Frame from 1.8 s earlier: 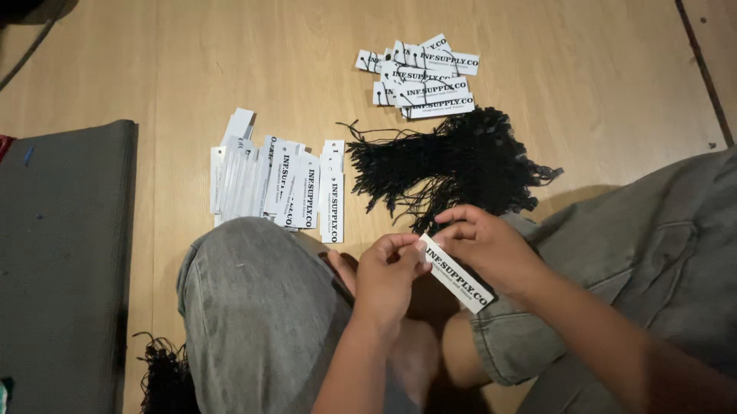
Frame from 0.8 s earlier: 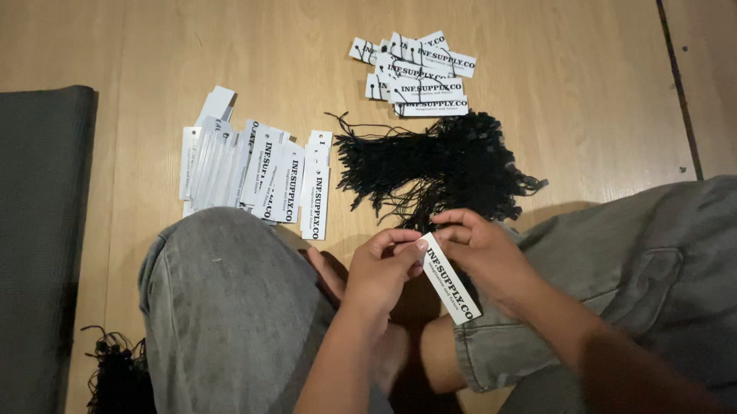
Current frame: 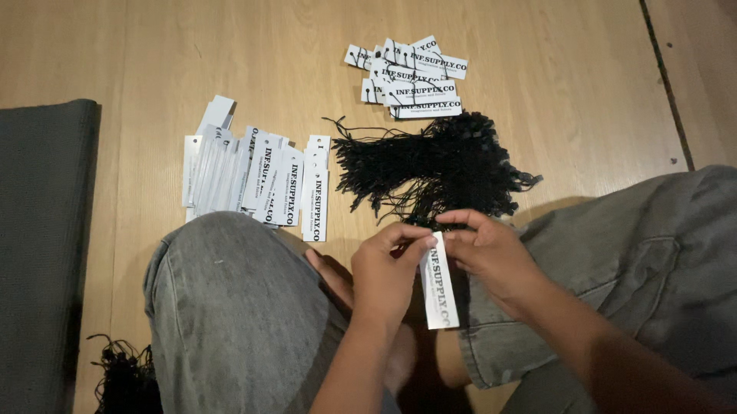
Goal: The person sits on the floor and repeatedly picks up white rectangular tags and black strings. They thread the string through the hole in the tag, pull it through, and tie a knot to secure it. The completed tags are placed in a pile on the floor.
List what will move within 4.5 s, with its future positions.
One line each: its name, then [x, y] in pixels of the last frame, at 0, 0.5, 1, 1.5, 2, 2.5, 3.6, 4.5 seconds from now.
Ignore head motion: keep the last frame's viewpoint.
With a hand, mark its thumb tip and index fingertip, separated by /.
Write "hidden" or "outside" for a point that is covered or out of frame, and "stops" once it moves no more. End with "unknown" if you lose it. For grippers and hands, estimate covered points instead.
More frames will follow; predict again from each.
white printed tag: [438, 281] [435, 283] [439, 275] [444, 257] [454, 254] [451, 263] [443, 265] [460, 283]
black string: [435, 228] [418, 241] [414, 232] [420, 229] [424, 222] [407, 228] [427, 244] [451, 253]
left hand: [431, 237]/[430, 230] [419, 244]/[419, 246] [393, 225]/[400, 224] [385, 222]/[388, 224] [400, 231]/[413, 245] [405, 226]/[402, 238] [428, 234]/[422, 235] [458, 253]/[447, 246]
right hand: [436, 244]/[434, 218] [427, 264]/[429, 223] [432, 254]/[433, 216] [443, 237]/[446, 198] [450, 231]/[471, 184] [433, 244]/[444, 195] [432, 252]/[427, 232] [437, 236]/[418, 243]

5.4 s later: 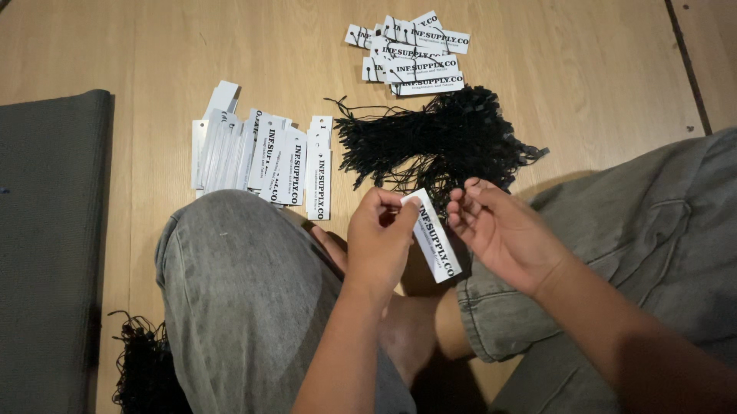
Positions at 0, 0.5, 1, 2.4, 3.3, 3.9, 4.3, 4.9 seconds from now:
white printed tag: [432, 236] [433, 232] [436, 193] [430, 269] [421, 210] [426, 195] [439, 212] [431, 223]
black string: [438, 207] [428, 214] [415, 206] [428, 223] [408, 215] [416, 214] [421, 219] [415, 225]
left hand: [418, 202]/[412, 209] [416, 201]/[409, 192] [402, 191]/[393, 194] [421, 239]/[422, 230] [408, 216]/[403, 201] [407, 206]/[394, 196] [422, 215]/[417, 197] [412, 223]/[409, 209]
right hand: [471, 190]/[467, 184] [455, 201]/[449, 198] [428, 238]/[426, 232] [440, 213]/[442, 187] [425, 237]/[431, 210] [435, 220]/[437, 206] [452, 217]/[447, 188] [446, 214]/[441, 191]

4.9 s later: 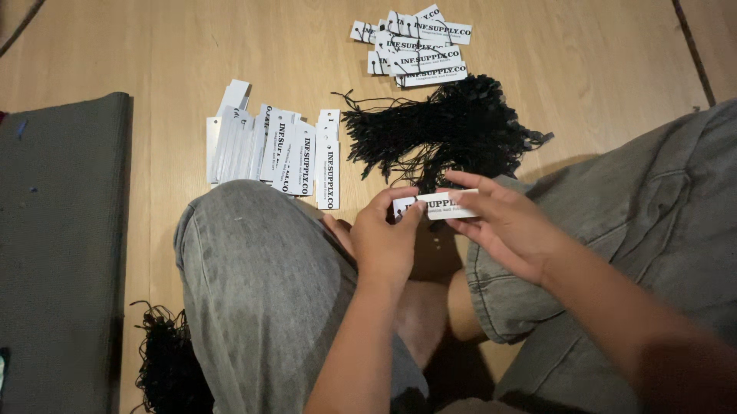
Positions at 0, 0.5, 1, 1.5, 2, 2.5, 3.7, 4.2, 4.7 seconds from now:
white printed tag: [439, 206] [452, 198] [454, 191] [464, 178] [459, 162] [441, 72] [431, 78] stops
black string: [424, 208] [439, 206] [439, 201] [446, 186] [439, 173] [417, 81] stops
white printed tag: [328, 176] [328, 176] [328, 176] [328, 176] [328, 176] [328, 176] [330, 156] [323, 151] [314, 148]
left hand: [421, 205]/[417, 192] [441, 196]/[433, 194] [440, 190]/[434, 191] [454, 203]/[447, 198] [423, 188]/[419, 183] [355, 132]/[363, 131] [329, 151]/[314, 144] [306, 135]/[307, 130] [306, 140]/[309, 140]
right hand: [454, 194]/[448, 175] [449, 199]/[451, 168] [455, 182]/[455, 166] [460, 167]/[463, 152] [455, 147]/[466, 129] [434, 59]/[440, 42] [409, 214]/[396, 202] [419, 221]/[404, 214] [412, 209]/[407, 213]

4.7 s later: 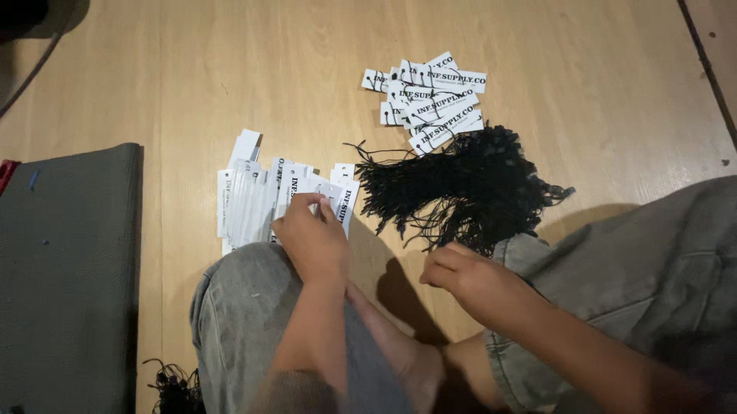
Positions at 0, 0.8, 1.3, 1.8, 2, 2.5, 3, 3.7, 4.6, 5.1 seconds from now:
white printed tag: [328, 200] [451, 299] [452, 297] [450, 300] [454, 299] [458, 302] [454, 294] [442, 266] [420, 252] [396, 239]
left hand: [323, 204]/[325, 204] [444, 265]/[429, 258] [448, 266]/[437, 260] [453, 269]/[450, 264] [459, 272]/[454, 264] [465, 271]/[461, 262] [451, 271]/[426, 259] [429, 253]/[425, 238] [381, 242]/[380, 230] [352, 239]/[351, 224]
right hand: [433, 280]/[428, 282] [451, 279]/[449, 248] [459, 274]/[456, 228] [460, 279]/[462, 226] [461, 277]/[463, 223] [449, 282]/[449, 239] [456, 273]/[454, 233] [463, 261]/[447, 242] [483, 250]/[468, 239] [477, 252]/[472, 234]

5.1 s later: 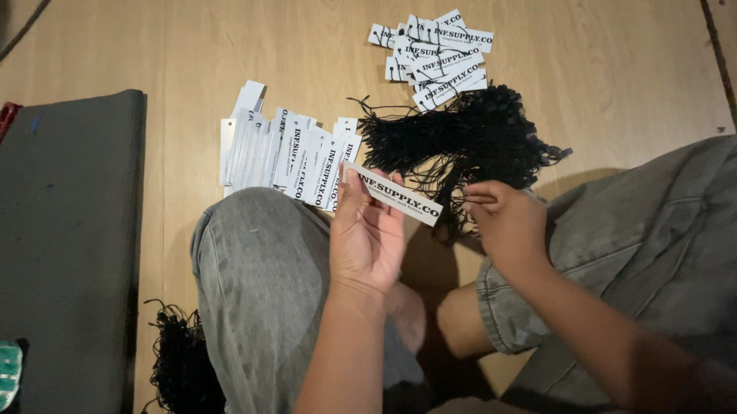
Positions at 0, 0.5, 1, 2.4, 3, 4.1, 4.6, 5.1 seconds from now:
white printed tag: [393, 193] [440, 214] [442, 246] [447, 246] [451, 241] [434, 241] [439, 238] [436, 235]
black string: [459, 207] [456, 196] [446, 229] [454, 207] stops
left hand: [350, 177]/[350, 165] [413, 187]/[412, 176] [445, 212]/[441, 202] [450, 212]/[444, 201] [456, 201]/[451, 193] [454, 206]/[440, 200] [453, 202]/[443, 195] [440, 203]/[439, 199]
right hand: [471, 204]/[467, 186] [472, 196]/[460, 176] [449, 207]/[437, 203] [445, 202]/[430, 207] [456, 205]/[442, 196] [449, 212]/[433, 203] [453, 206]/[442, 201] [454, 207]/[445, 208]

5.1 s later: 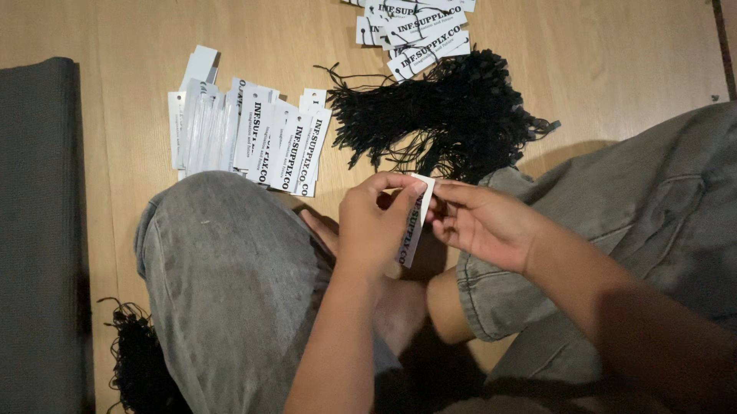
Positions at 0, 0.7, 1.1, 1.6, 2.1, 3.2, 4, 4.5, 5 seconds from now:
white printed tag: [415, 221] [420, 197] [417, 219] [419, 218] [439, 210] [435, 209] [444, 230] [415, 194] [421, 175]
black string: [435, 186] [423, 183] [408, 177] [385, 183] [402, 188] [420, 170] [432, 183] [424, 186] [406, 187]
left hand: [418, 186]/[418, 182] [414, 186]/[415, 188] [392, 185]/[402, 185] [312, 170]/[322, 171] [383, 170]/[390, 170] [425, 187]/[425, 178] [433, 187]/[436, 193] [394, 174]/[395, 172] [390, 173]/[393, 183]
right hand: [434, 190]/[424, 191] [435, 182]/[422, 189] [414, 201]/[415, 210] [415, 208]/[409, 207] [432, 190]/[425, 187] [436, 189]/[428, 179] [457, 169]/[435, 159] [455, 172]/[451, 151] [419, 218]/[414, 201]

